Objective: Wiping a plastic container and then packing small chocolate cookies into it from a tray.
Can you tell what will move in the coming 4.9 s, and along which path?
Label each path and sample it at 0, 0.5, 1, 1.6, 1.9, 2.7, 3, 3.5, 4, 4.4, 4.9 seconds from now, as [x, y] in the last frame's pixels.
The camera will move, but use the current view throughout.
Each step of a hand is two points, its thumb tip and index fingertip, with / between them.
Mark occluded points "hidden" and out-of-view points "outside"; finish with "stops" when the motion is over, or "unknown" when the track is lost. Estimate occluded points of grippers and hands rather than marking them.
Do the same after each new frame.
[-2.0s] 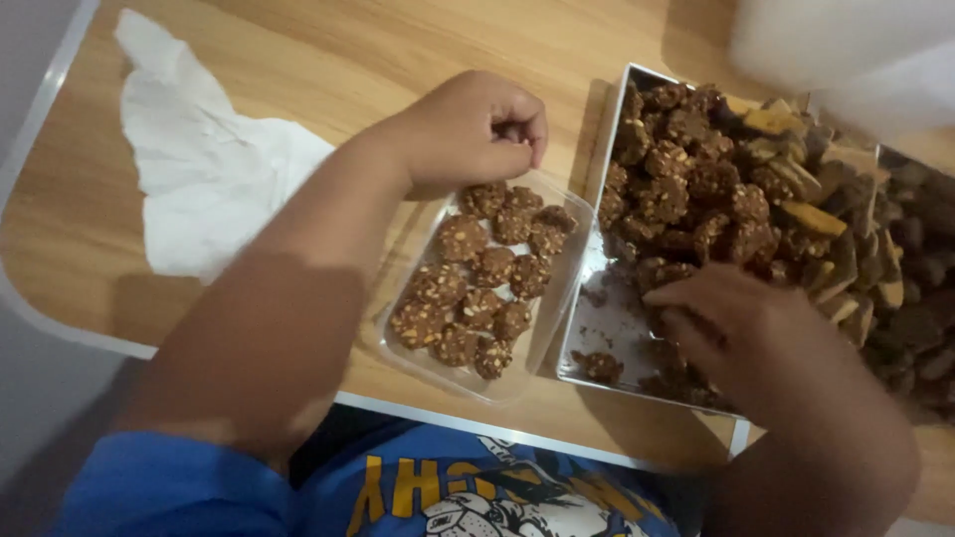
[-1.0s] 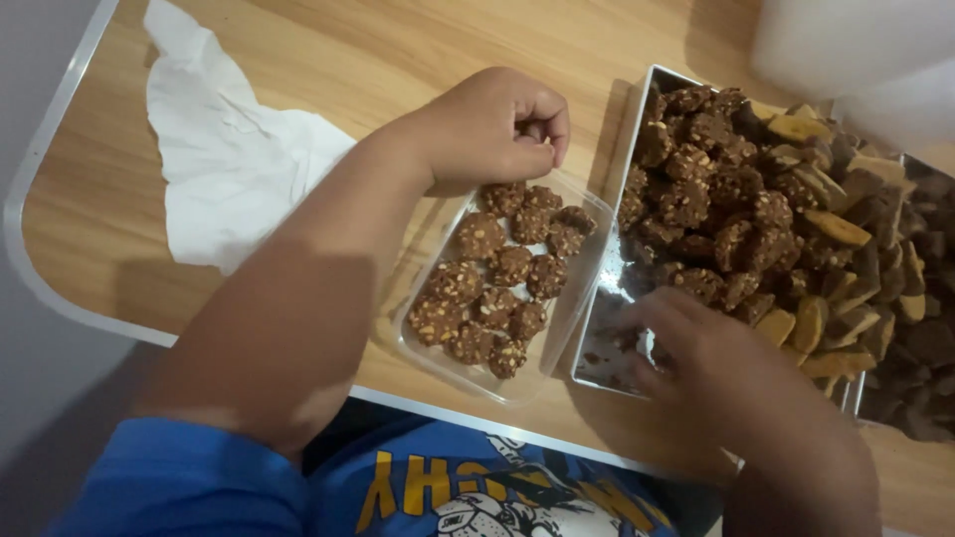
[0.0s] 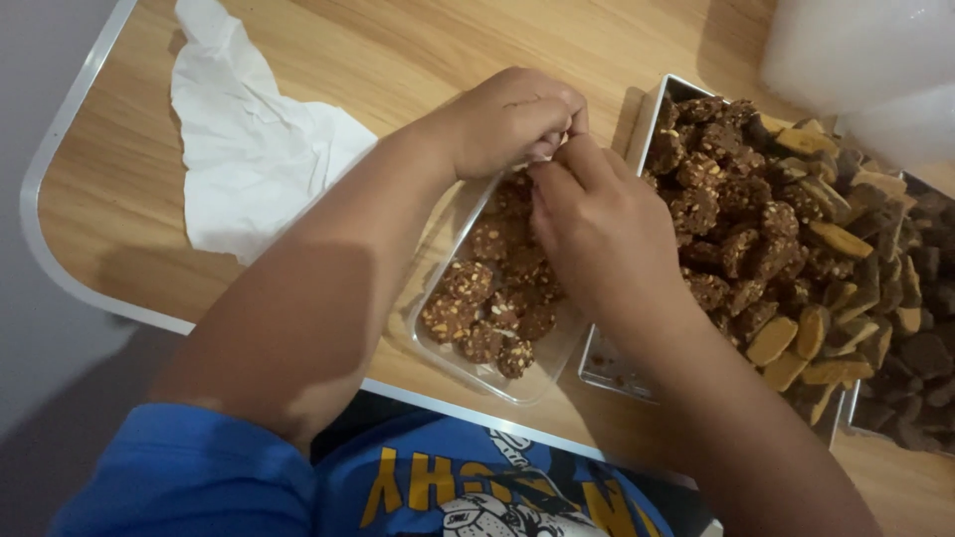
small nutty chocolate cookie: [563, 243] [515, 182] stops
nutty chocolate cookie: hidden hidden [696, 292] [698, 290] [658, 282] [518, 212] [518, 214] [515, 202] [516, 194] [515, 204] [515, 204]
left hand: [567, 119]/[565, 158] [565, 111]/[566, 164] [561, 126]/[566, 164] [560, 128]/[569, 162] [562, 134]/[565, 165] [564, 138]/[565, 169] [561, 137]/[564, 169] [563, 137]/[564, 169] [562, 137]/[564, 169] [560, 137]/[560, 170] [562, 113]/[562, 166]
right hand: [545, 180]/[538, 168] [587, 204]/[609, 214] [732, 346]/[722, 319] [702, 309]/[707, 264] [665, 318]/[679, 292] [540, 208]/[535, 219] [527, 228]/[532, 221] [530, 228]/[513, 203] [538, 237]/[504, 203] [617, 257]/[655, 266] [694, 363]/[695, 348]

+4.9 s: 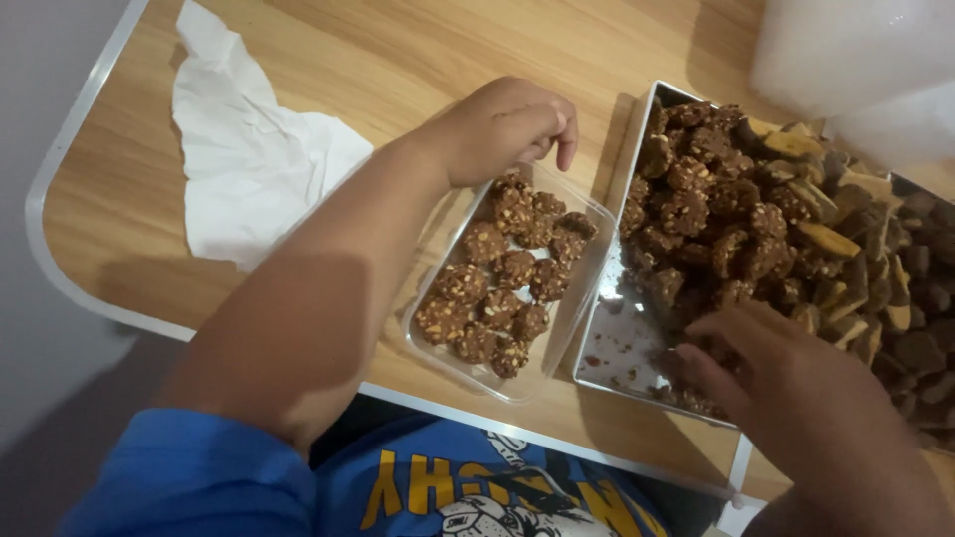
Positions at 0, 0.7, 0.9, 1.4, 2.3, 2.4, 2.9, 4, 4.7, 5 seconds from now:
nutty chocolate cookie: hidden [666, 287] [650, 274] [595, 262] [542, 236] [541, 236] [540, 232] [545, 219] stops
right hand: [690, 364]/[692, 349] [687, 328]/[692, 289] [656, 309]/[659, 270] [592, 290]/[614, 254] [537, 256]/[542, 224] [536, 257]/[553, 228] [540, 258]/[546, 209] [643, 253]/[651, 219] [693, 402]/[699, 357] [675, 371]/[685, 357]

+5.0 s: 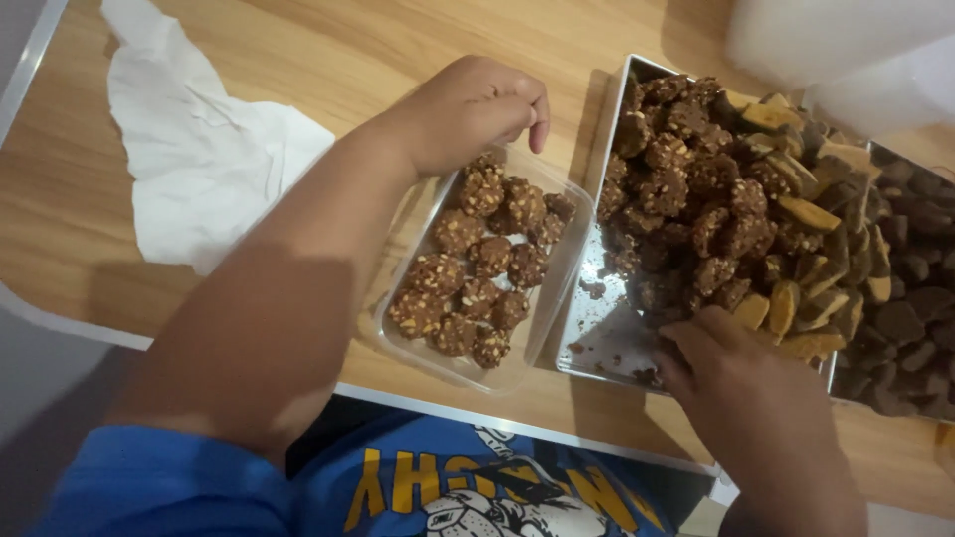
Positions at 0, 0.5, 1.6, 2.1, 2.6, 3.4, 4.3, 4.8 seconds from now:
nutty chocolate cookie: [667, 346] [556, 225] [549, 229] stops
nutty chocolate cookie: hidden hidden [747, 237] [750, 235] [691, 247] [492, 253] stops
nutty chocolate cookie: hidden hidden hidden hidden hidden [702, 235] [697, 231] [559, 261]
right hand: [662, 353]/[671, 340] [574, 242]/[574, 232] [640, 338]/[643, 323] [730, 267]/[771, 204] [668, 264]/[697, 235] [493, 274]/[518, 265] [678, 260]/[712, 216] [561, 287]/[554, 238]

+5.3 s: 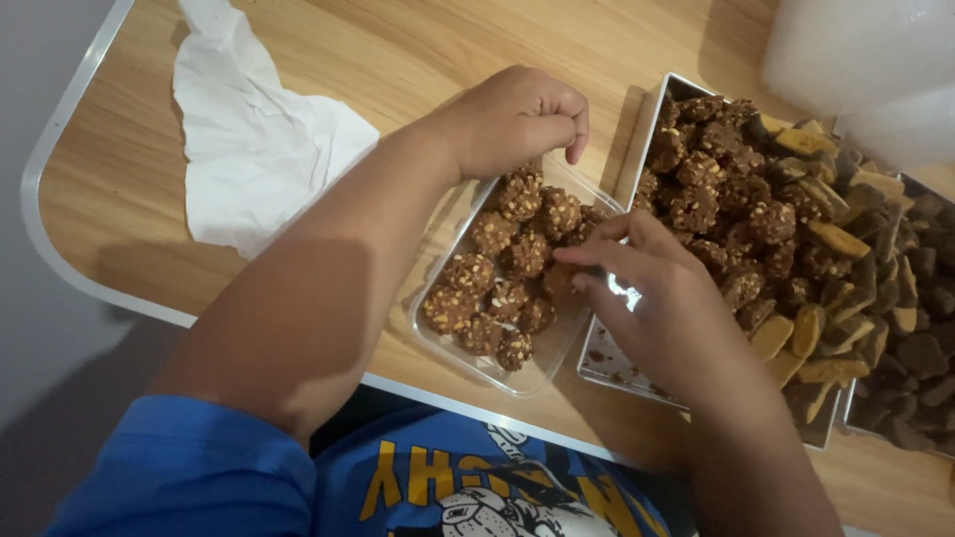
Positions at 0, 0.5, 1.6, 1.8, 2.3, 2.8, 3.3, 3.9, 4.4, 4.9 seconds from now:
nutty chocolate cookie: hidden hidden hidden hidden hidden [729, 261] [668, 251] [547, 313] stops
right hand: [579, 283]/[557, 255] [722, 248]/[717, 231] [518, 338]/[519, 291] [501, 330]/[516, 294] [501, 322]/[512, 292] [711, 271]/[735, 234] [675, 282]/[690, 256] [575, 329]/[565, 320] [574, 338]/[566, 331] [734, 342]/[740, 304]

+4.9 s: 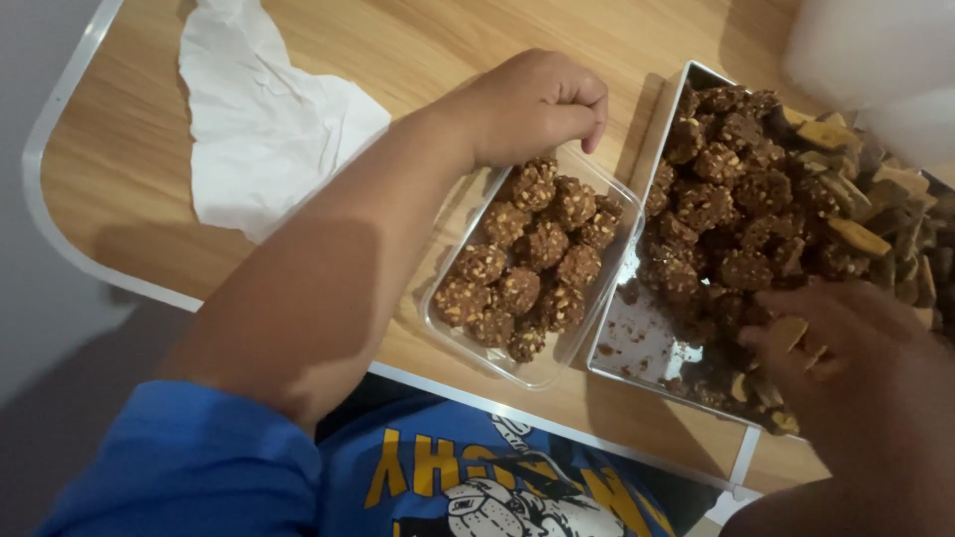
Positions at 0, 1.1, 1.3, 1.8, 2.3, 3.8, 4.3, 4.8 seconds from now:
right hand: [747, 338]/[755, 300] [509, 372]/[519, 340] [490, 362]/[507, 335] [511, 359]/[496, 316] [506, 370]/[512, 324] [556, 358]/[552, 336] [540, 374]/[546, 342] [683, 311]/[721, 344]

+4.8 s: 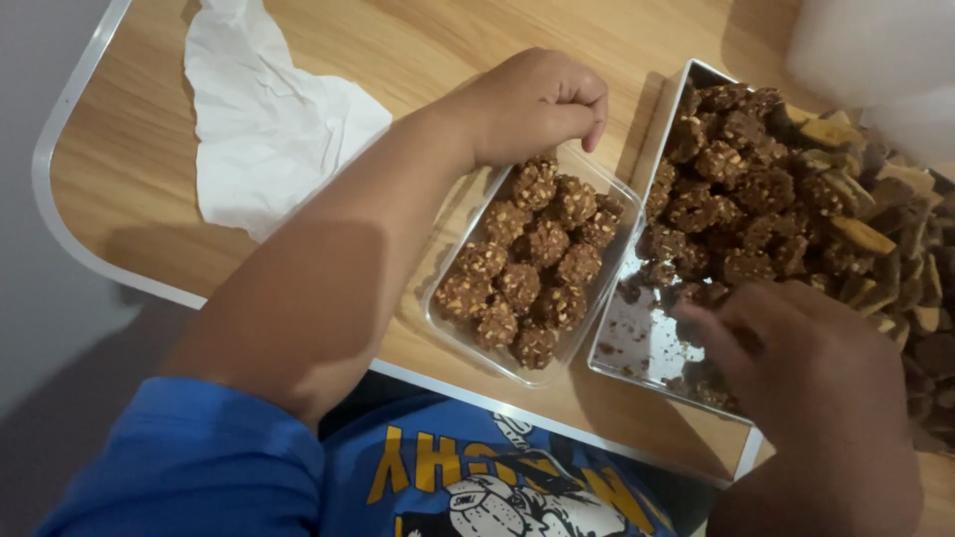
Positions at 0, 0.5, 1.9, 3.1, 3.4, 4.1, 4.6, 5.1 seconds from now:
left hand: [585, 124]/[583, 153] [588, 120]/[593, 151] [538, 73]/[528, 105] [651, 75]/[627, 105] [669, 75]/[636, 117] [668, 88]/[634, 122] stops
right hand: [684, 311]/[722, 343] [732, 312]/[778, 350] outside outside outside outside outside outside

